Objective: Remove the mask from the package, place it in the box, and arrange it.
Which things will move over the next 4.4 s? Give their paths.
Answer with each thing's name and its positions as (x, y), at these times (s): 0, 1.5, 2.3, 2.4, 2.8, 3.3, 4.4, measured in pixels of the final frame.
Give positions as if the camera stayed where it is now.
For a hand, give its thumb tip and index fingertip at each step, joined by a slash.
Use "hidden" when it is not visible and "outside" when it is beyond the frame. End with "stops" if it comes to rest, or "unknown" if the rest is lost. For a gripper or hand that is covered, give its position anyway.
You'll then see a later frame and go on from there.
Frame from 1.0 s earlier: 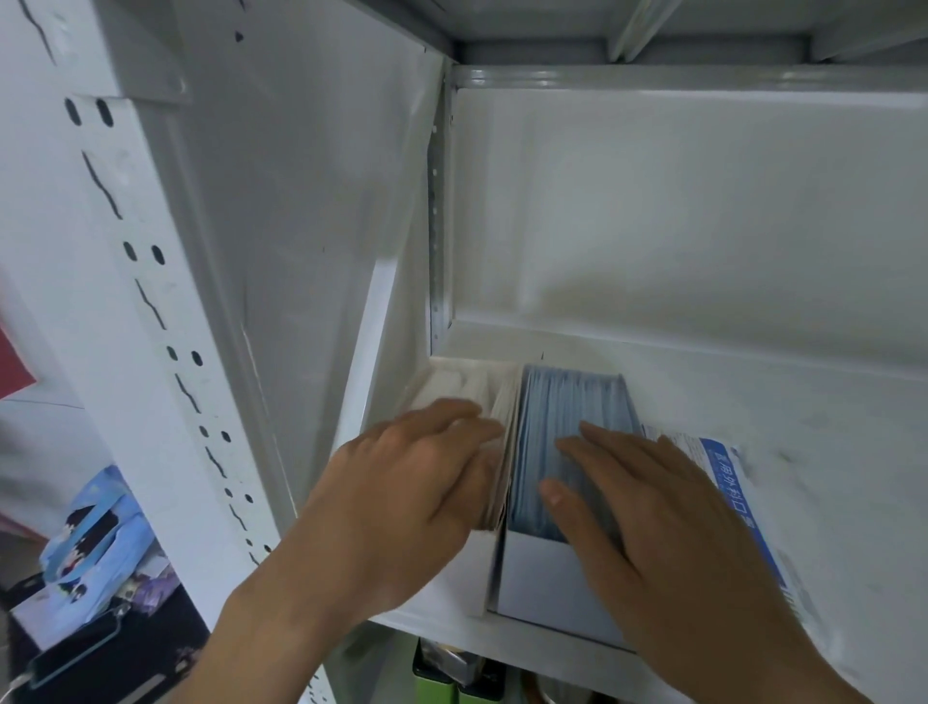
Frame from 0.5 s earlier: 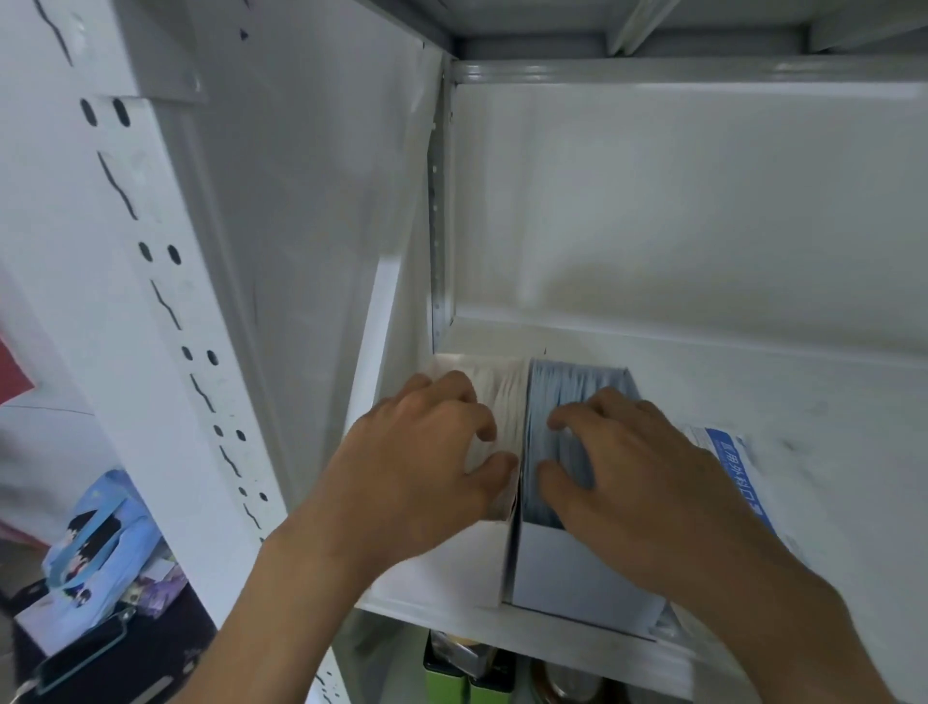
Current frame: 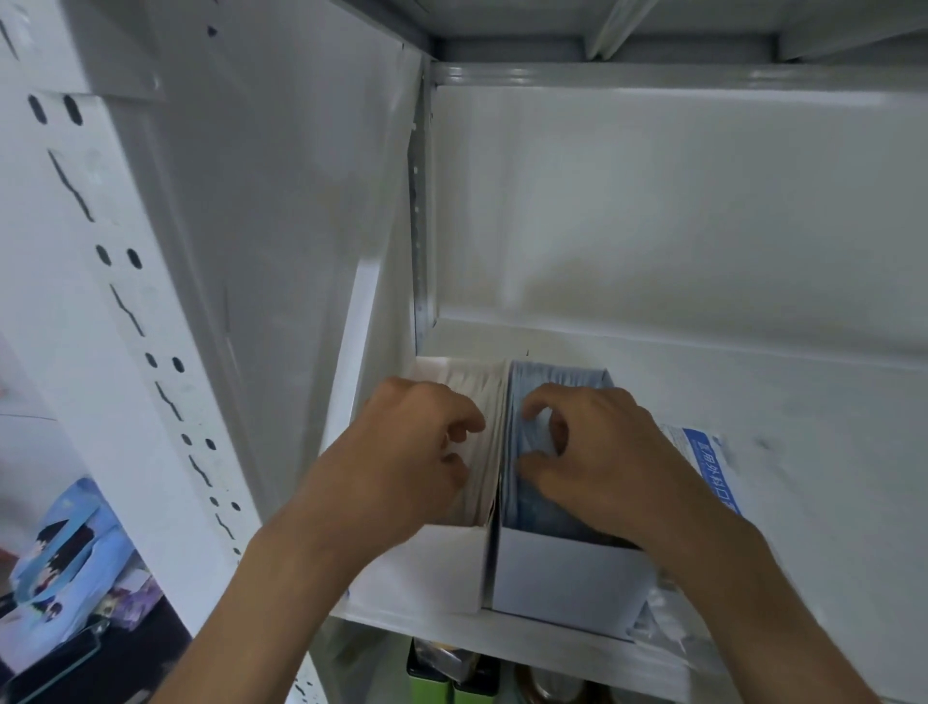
left hand: (451, 456)/(480, 422) (492, 495)/(463, 478) (543, 512)/(530, 487) (545, 513)/(536, 490) (572, 489)/(567, 481) (588, 497)/(593, 490) (501, 476)/(479, 467)
right hand: (518, 454)/(518, 418) (524, 525)/(514, 423) (539, 533)/(543, 445) (544, 533)/(557, 445) (561, 537)/(593, 452) (575, 528)/(591, 488) (572, 563)/(553, 449)

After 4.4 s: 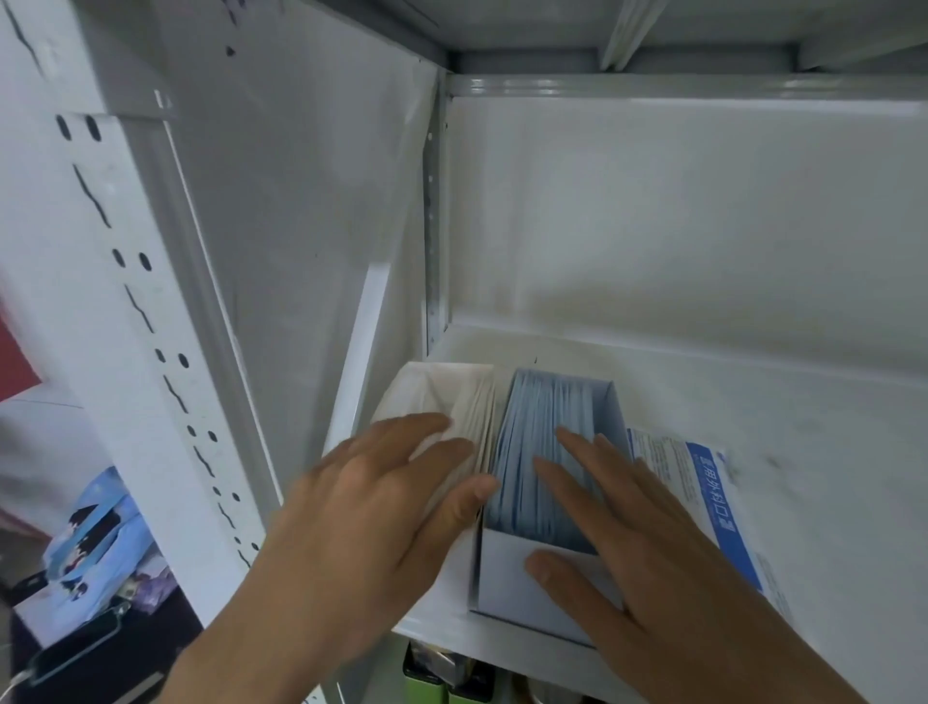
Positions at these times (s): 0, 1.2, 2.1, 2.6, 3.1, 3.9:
white and blue plastic mask package: (702, 523) (702, 523) (702, 523) (706, 570) (678, 545) (670, 529)
left hand: (482, 480)/(467, 470) (462, 498)/(443, 444) (447, 476)/(427, 413) (544, 579)/(525, 486) (500, 554)/(516, 488) (530, 569)/(526, 489)
right hand: (544, 569)/(535, 456) (553, 569)/(581, 444) (540, 581)/(598, 434) (679, 543)/(731, 479) (664, 588)/(682, 489) (680, 604)/(662, 500)

